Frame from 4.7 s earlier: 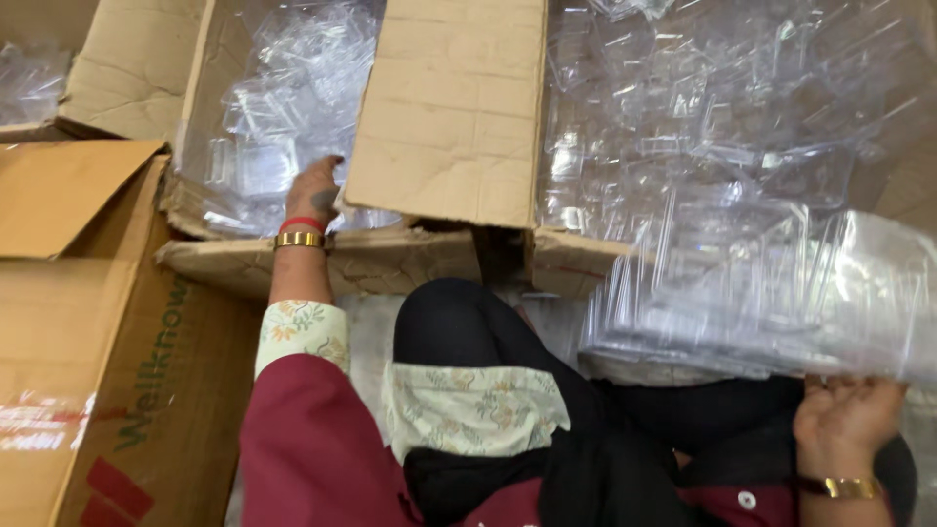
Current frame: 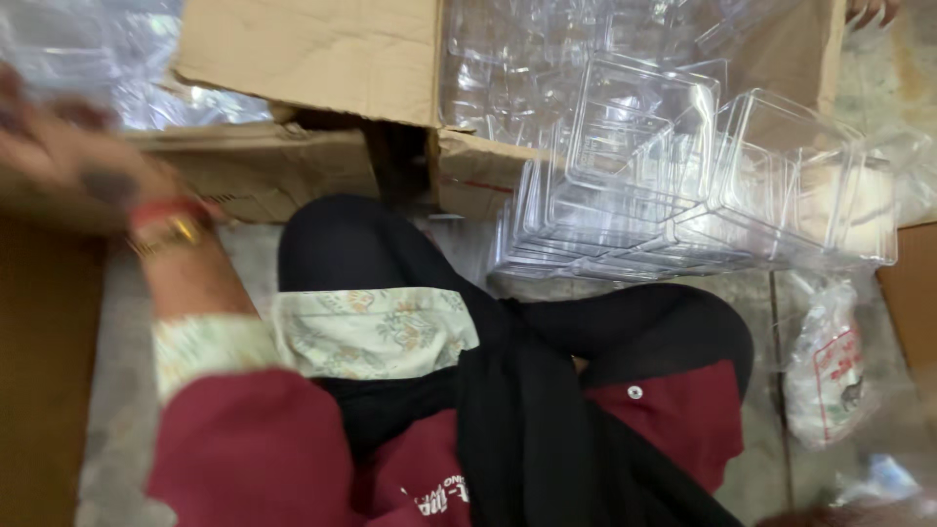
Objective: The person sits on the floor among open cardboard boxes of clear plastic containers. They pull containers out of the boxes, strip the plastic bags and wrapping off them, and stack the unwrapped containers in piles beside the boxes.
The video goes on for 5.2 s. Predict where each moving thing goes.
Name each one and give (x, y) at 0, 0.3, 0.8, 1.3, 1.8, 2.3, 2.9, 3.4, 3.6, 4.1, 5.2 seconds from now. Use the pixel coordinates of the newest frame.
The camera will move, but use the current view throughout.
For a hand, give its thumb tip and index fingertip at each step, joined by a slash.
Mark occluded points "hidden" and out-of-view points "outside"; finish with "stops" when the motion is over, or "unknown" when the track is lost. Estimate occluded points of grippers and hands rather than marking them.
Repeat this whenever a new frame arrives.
clear square plastic container: hidden (522, 393) (472, 296) (511, 410) (521, 433) (493, 438) (479, 332) (485, 329) stops
clear plastic lid: hidden (318, 260) (335, 272) (336, 282) (357, 313) (387, 355) (457, 327) (463, 325) (463, 325) (464, 322) (468, 309)
clear square plastic container: hidden (439, 323) (422, 321) (509, 321) (509, 321) (509, 321) hidden hidden hidden hidden hidden
left hand: (14, 68)/(32, 72) (263, 252)/(279, 249) (377, 386)/(347, 280) (339, 352)/(307, 322) (367, 345)/(335, 284) (403, 360)/(366, 286) (478, 359)/(440, 288) (484, 364)/(447, 289) (484, 364)/(447, 289) (485, 362)/(448, 287) (473, 331)/(446, 268)
right hand: (908, 451)/outside (536, 347)/(523, 334) (477, 292)/(468, 272) (568, 443)/(505, 382) (592, 469)/(481, 407) (549, 463)/(483, 399) (500, 345)/(476, 298) (512, 348)/(481, 294) (510, 349)/(481, 296) (503, 349)/(483, 293) (490, 368)/(490, 290)

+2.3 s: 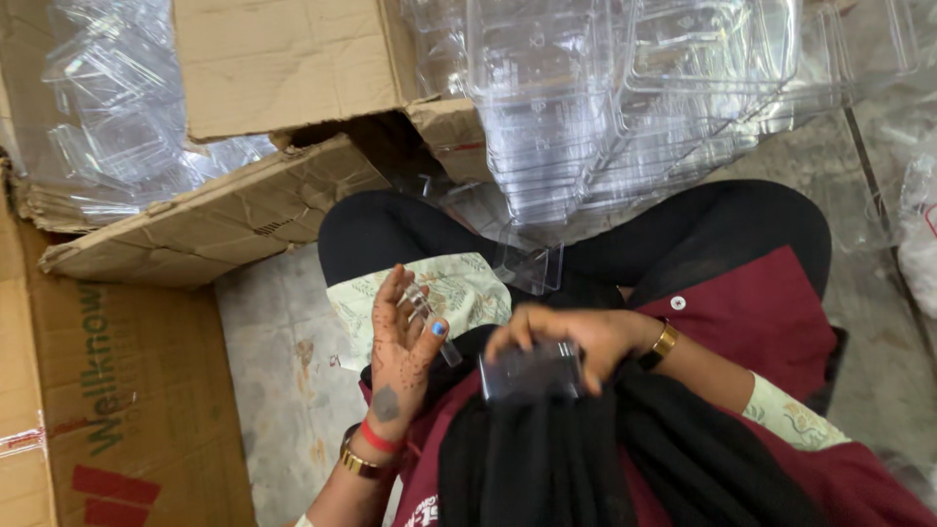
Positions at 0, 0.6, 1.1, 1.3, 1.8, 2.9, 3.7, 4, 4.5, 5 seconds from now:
clear square plastic container: (533, 373) (511, 283) (512, 278) (512, 279) (512, 277) (511, 276) (501, 289) (515, 297) (519, 277) (521, 275)
clear plastic lid: (427, 322) (487, 283) (489, 280) (489, 280) (490, 277) (489, 263) (482, 268) (499, 277) (502, 261) (505, 259)
left hand: (439, 323)/(395, 268) (515, 309)/(465, 253) (519, 311)/(469, 251) (519, 311)/(469, 251) (520, 309)/(470, 250) (498, 282)/(463, 232) (440, 270)/(462, 248) (488, 283)/(481, 241) (498, 280)/(469, 226) (507, 282)/(476, 228)
right hand: (588, 384)/(520, 342) (533, 291)/(507, 254) (541, 290)/(508, 249) (539, 291)/(508, 250) (533, 293)/(509, 247) (525, 314)/(512, 242) (536, 318)/(498, 271) (554, 265)/(502, 269) (542, 286)/(532, 242) (545, 283)/(531, 227)

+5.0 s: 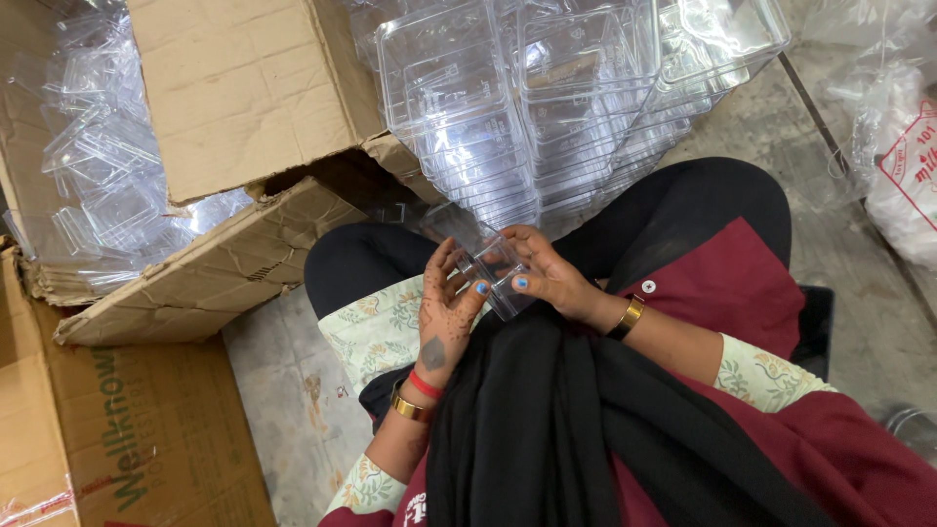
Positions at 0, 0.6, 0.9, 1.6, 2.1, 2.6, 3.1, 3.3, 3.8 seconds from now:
stacks of clear plastic containers: (556, 105) (556, 105) (556, 105) (556, 105) (556, 105) (556, 105) (556, 105) (543, 124) (551, 119)
clear square plastic container: (501, 278) (501, 279) (497, 271) (480, 288) (475, 295) outside outside stops
clear plastic lid: (483, 265) (484, 264) (478, 263) (468, 285) (470, 292) outside outside stops
left hand: (484, 286)/(450, 240) (488, 284)/(453, 238) (478, 273)/(450, 229) (436, 268)/(449, 254) (417, 253)/(463, 248) (425, 253)/(463, 242) (508, 281)/(490, 259) (520, 288)/(507, 254) (515, 305)/(499, 295)
right hand: (518, 281)/(500, 230) (518, 282)/(499, 236) (532, 257)/(500, 248) (504, 304)/(490, 243) (499, 338)/(473, 289) (687, 103)/(859, 23) (724, 144)/(798, 79) (759, 124)/(762, 57) (741, 111)/(731, 50)

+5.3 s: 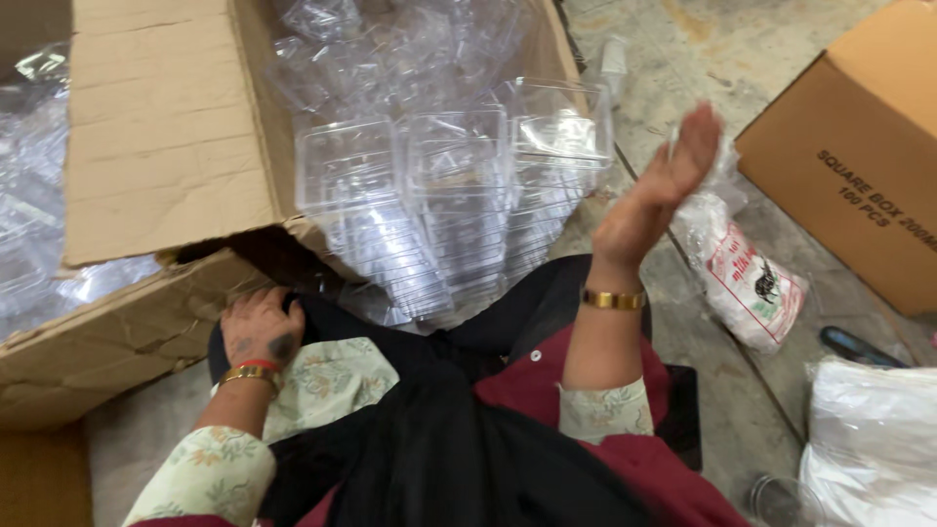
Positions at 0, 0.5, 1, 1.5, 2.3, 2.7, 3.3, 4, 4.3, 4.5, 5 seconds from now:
clear square plastic container: (561, 126) (561, 126) (555, 146) (531, 272) (496, 309) (492, 307) (486, 305) (445, 323) (422, 299) (425, 309) (499, 391)
clear plastic lid: (561, 119) (561, 119) (557, 138) (523, 273) (464, 313) (462, 311) (459, 310) (422, 326) (399, 312) (417, 325) (510, 399)
left hand: (297, 304)/(286, 293) (289, 306)/(279, 294) (288, 306)/(278, 291) (338, 363)/(279, 302) (472, 399)/(439, 271) (475, 399)/(427, 262) (475, 404)/(426, 262) (380, 337)/(386, 241) (351, 314)/(374, 234) (364, 346)/(364, 240) (522, 448)/(433, 377)
right hand: (661, 198)/(707, 125) (535, 206)/(603, 127) (534, 210)/(609, 125) (528, 359)/(619, 212) (528, 373)/(516, 246) (518, 384)/(507, 258) (512, 383)/(500, 264) (463, 415)/(473, 262) (426, 347)/(472, 267) (450, 373)/(477, 268) (596, 429)/(507, 324)

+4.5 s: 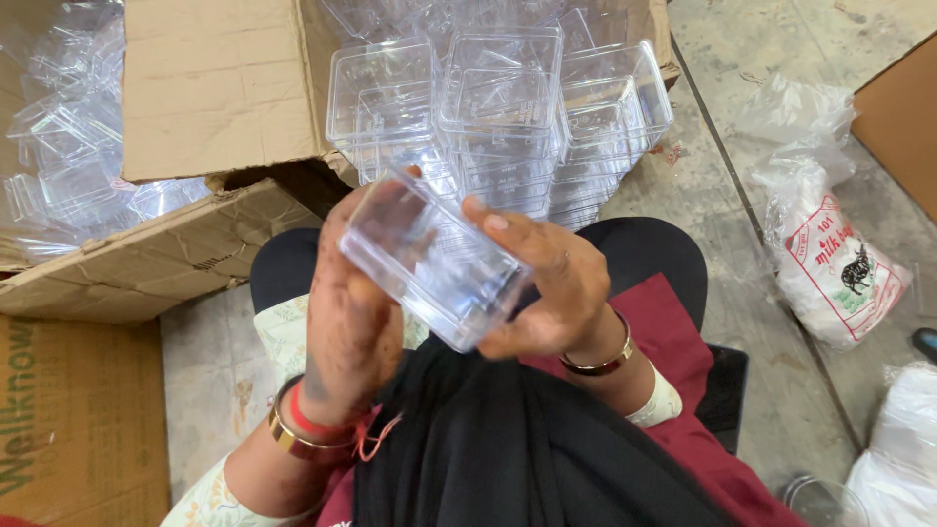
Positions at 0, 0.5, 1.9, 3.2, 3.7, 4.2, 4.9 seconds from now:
stacks of clear plastic containers: (498, 124) (498, 124) (489, 161) (495, 165) (494, 161) (496, 146) (529, 156)
clear square plastic container: (436, 261) (501, 357) (655, 89) (625, 76) (630, 75) (629, 67) (684, 64)
clear plastic lid: (417, 278) (506, 369) (658, 80) (649, 71) (650, 71) hidden hidden
left hand: (357, 294)/(381, 181) (525, 416)/(435, 333) (389, 163)/(316, 110) (423, 192)/(327, 103) (427, 180)/(323, 104) (367, 223)/(368, 209) (432, 211)/(454, 212)
right hand: (459, 330)/(496, 221) (604, 413)/(521, 287) (655, 150)/(728, 79) (637, 134)/(688, 69) (636, 142)/(689, 79) (748, 105)/(681, 120) (614, 138)/(584, 163)

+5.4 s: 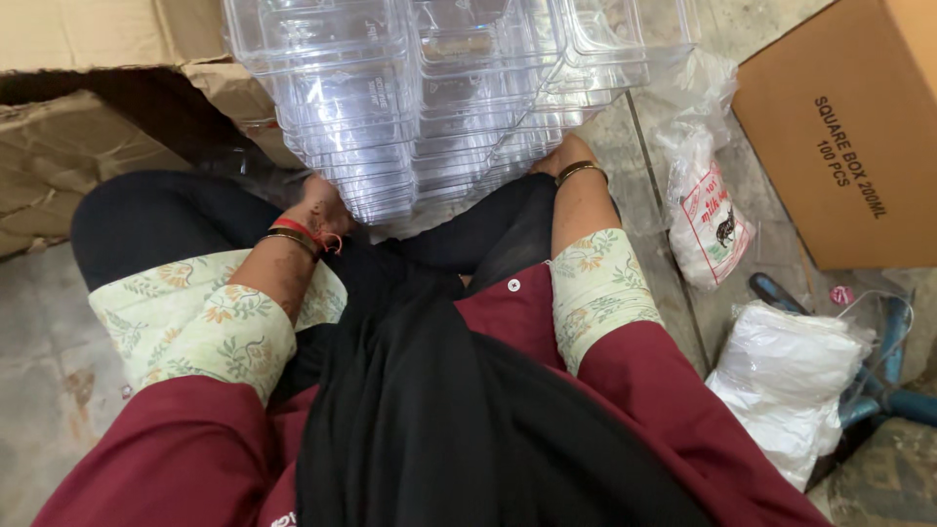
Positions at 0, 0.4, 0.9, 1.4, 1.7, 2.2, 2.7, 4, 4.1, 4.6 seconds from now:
stacks of clear plastic containers: (454, 95) (357, 82) (367, 99) (368, 65) stops
clear square plastic container: (622, 26) (548, 42) (542, 70) hidden hidden hidden hidden hidden hidden hidden
red-printed packet of milk bags: (709, 220) (709, 220) (697, 224) (615, 252) (553, 257) (553, 274) (546, 282) (666, 219) stops
left hand: (332, 156)/(368, 161) (309, 171)/(327, 167) (253, 207)/(285, 209) (420, 327)/(441, 312) (472, 285)/(492, 255) (471, 260)/(480, 241) (458, 297)/(465, 289) (457, 250)/(464, 272) (455, 242)/(456, 244) (533, 287)/(549, 254)
right hand: (519, 171)/(533, 144) (531, 110)/(535, 98) (697, 214)/(707, 206) (665, 269)/(688, 244) (550, 302)/(570, 264) (502, 324)/(550, 252) (546, 311)/(566, 260) (603, 297)/(605, 296) (597, 289)/(597, 293) (594, 291)/(590, 291)

